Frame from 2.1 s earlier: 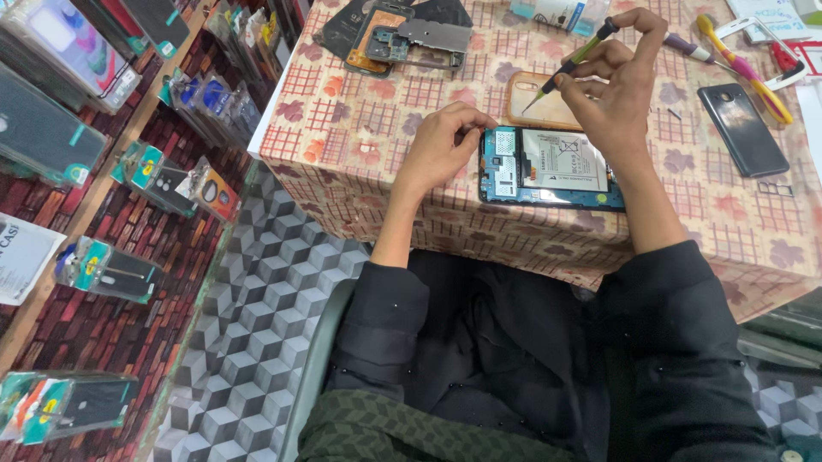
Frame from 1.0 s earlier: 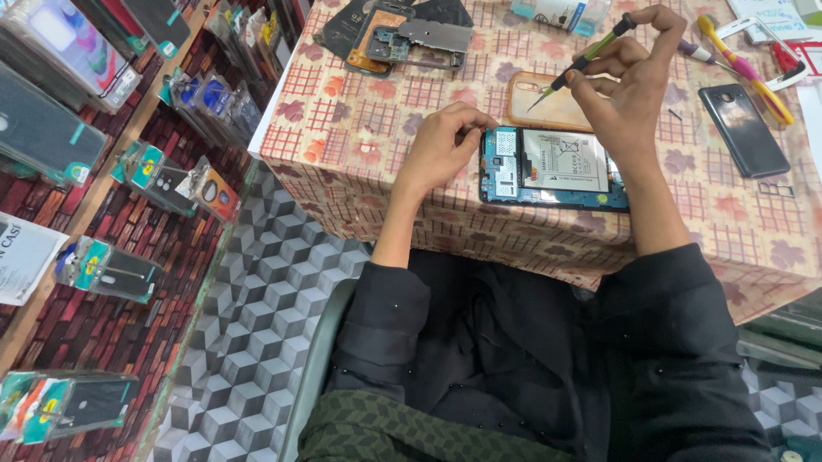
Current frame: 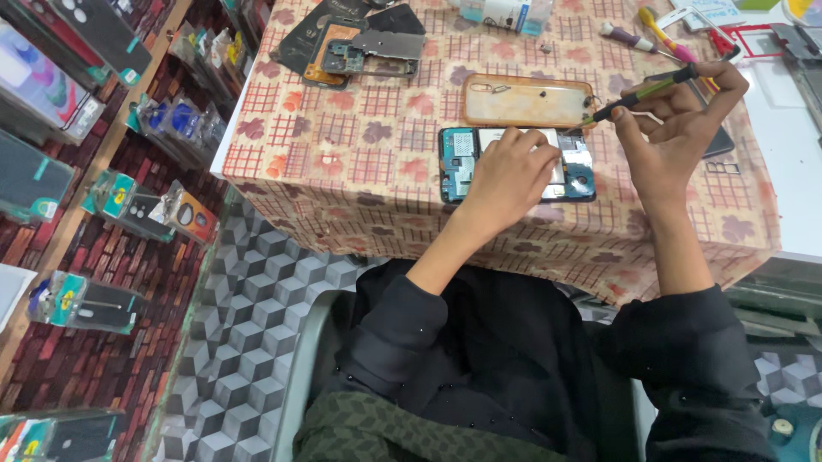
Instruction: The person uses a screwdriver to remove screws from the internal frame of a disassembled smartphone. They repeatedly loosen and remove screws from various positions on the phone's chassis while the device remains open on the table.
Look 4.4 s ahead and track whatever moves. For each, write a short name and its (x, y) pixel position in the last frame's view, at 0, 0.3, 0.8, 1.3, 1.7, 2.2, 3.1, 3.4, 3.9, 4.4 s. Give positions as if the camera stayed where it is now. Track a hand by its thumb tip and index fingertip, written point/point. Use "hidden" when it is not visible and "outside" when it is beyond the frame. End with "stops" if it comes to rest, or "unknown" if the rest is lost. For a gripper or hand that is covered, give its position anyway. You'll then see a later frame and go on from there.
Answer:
green and black precision screwdriver: (633, 99) (641, 108) (656, 122) (656, 126) (656, 127) (657, 127) (657, 127) (653, 126) (656, 127) (612, 113)
left hand: (552, 166)/(554, 157) (563, 178)/(559, 165) (561, 184)/(568, 157) stops
right hand: (621, 111)/(694, 80) (627, 121)/(700, 93) (646, 131)/(717, 108) (645, 133)/(715, 114) (645, 136)/(716, 113) (647, 134)/(718, 114) (647, 136)/(717, 113) (644, 135)/(712, 112) (647, 135)/(715, 114) (607, 134)/(648, 76)

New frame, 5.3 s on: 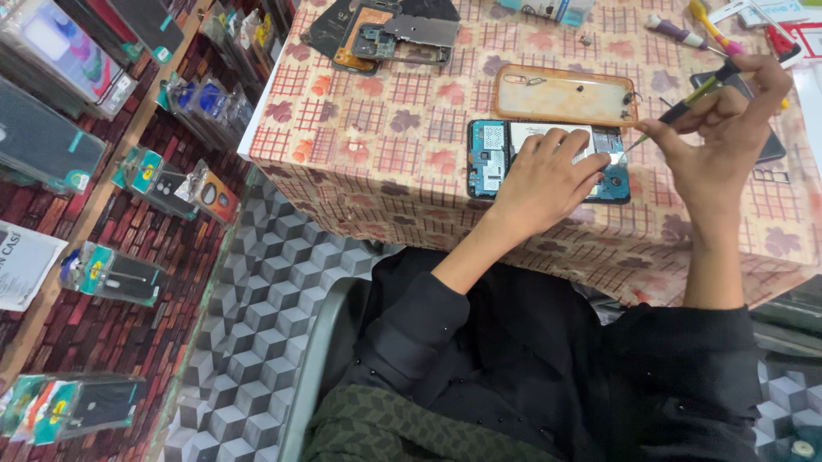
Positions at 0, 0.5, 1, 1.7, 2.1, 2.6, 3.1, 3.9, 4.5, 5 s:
green and black precision screwdriver: (679, 109) (672, 111) (690, 80) (586, 53) (583, 57) (588, 56) (595, 53) (725, 141) (708, 135) (702, 132)
left hand: (595, 181)/(605, 156) (594, 182)/(604, 156) (597, 182)/(607, 159) (599, 191)/(603, 169) (601, 190)/(603, 169) (598, 188)/(601, 168) (599, 189)/(602, 169) (586, 186)/(598, 170) (578, 183)/(604, 173) (580, 181)/(604, 173)
right hand: (652, 123)/(735, 76) (653, 121)/(723, 80) (649, 97)/(742, 49) (577, 72)/(635, 12) (572, 79)/(626, 15) (577, 76)/(632, 18) (586, 75)/(649, 12) (697, 164)/(797, 129) (684, 153)/(782, 120) (677, 146)/(778, 113)

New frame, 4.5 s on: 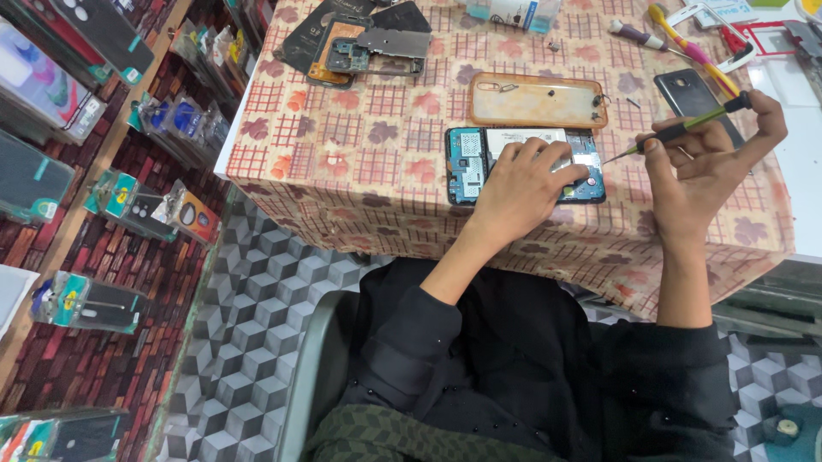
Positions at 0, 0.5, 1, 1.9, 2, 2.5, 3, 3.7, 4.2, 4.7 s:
green and black precision screwdriver: (676, 131) (670, 128) (667, 128) (667, 130) (667, 130) (631, 123) (649, 115) (638, 126) (662, 104) (652, 109)
right hand: (655, 148)/(742, 113) (648, 142)/(738, 107) (643, 145)/(733, 108) (645, 144)/(732, 111) (645, 143)/(732, 110) (629, 140)/(670, 98) (640, 129)/(703, 76) (613, 137)/(688, 103) (637, 122)/(723, 79) (623, 118)/(707, 78)

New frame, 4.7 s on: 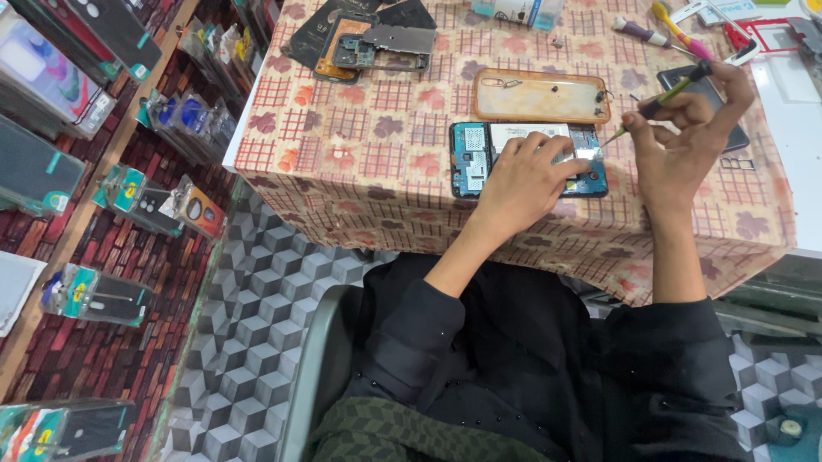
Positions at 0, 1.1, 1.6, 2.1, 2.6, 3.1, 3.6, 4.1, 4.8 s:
left hand: (563, 178)/(584, 167) (565, 180)/(583, 169) (565, 180)/(584, 167) (566, 180)/(584, 168) (565, 182)/(585, 167) (567, 180)/(588, 164) (565, 180)/(585, 167) (595, 150)/(595, 137) (590, 145)/(599, 133)
right hand: (626, 115)/(710, 75) (617, 131)/(688, 95) (620, 128)/(694, 93) (618, 124)/(691, 92) (634, 117)/(699, 81) (633, 119)/(707, 84) (646, 118)/(710, 87) (648, 117)/(711, 90) (633, 117)/(713, 86)

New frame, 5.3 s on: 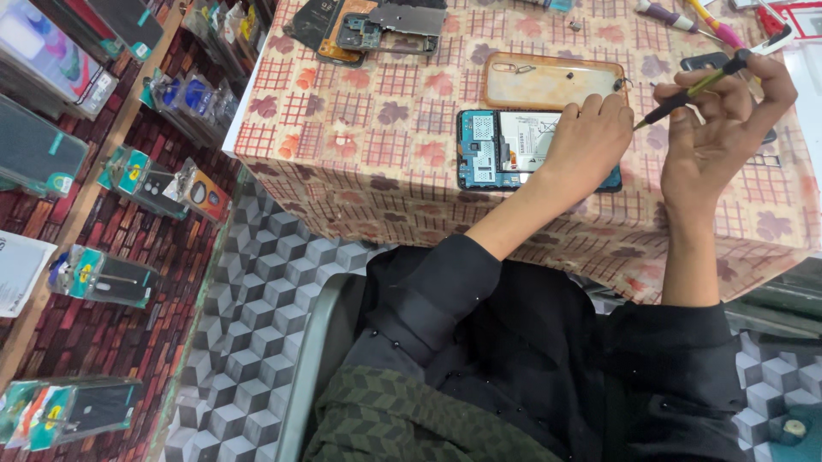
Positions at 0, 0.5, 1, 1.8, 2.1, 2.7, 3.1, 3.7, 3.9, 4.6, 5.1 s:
green and black precision screwdriver: (682, 98) (717, 94) (689, 106) (683, 114) (681, 113) (670, 113) stops
left hand: (610, 132)/(615, 125) (609, 114)/(609, 101) (526, 103)/(539, 89) (600, 170)/(601, 158) (597, 170)/(608, 150) (596, 167)/(605, 142) (598, 165)/(605, 144) (602, 152)/(605, 144) (599, 155)/(607, 150) (608, 162)/(608, 141) (601, 155)/(607, 136)
right hand: (668, 114)/(744, 76) (700, 121)/(792, 93) (672, 119)/(755, 89) (669, 130)/(742, 92) (667, 125)/(743, 89) (645, 121)/(728, 84) (661, 114)/(740, 71) (657, 114)/(742, 87) (671, 114)/(739, 87) (651, 118)/(743, 82) (658, 121)/(742, 89)

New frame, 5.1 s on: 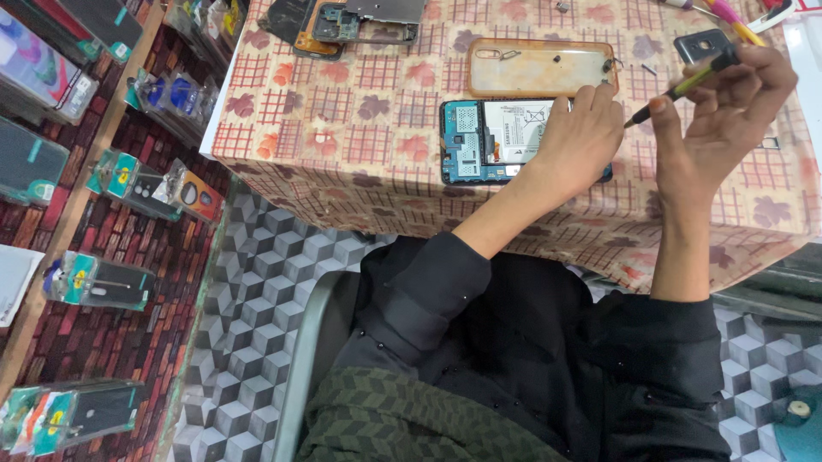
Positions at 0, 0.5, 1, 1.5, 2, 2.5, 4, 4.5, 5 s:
green and black precision screwdriver: (672, 95) (688, 95) (708, 92) (704, 93) (708, 93) (712, 90) (679, 107) (666, 108) (670, 109)
left hand: (598, 140)/(603, 120) (595, 137)/(601, 117) (595, 132)/(598, 117) (603, 126)/(599, 122) (613, 129)/(601, 118) (605, 128)/(604, 128) (587, 130)/(606, 115) stops
right hand: (654, 104)/(742, 67) (676, 99)/(761, 68) (702, 99)/(797, 70) (696, 98)/(787, 69) (701, 106)/(793, 70) (703, 105)/(797, 70) (670, 105)/(739, 89) (659, 107)/(720, 90) (662, 105)/(725, 88)

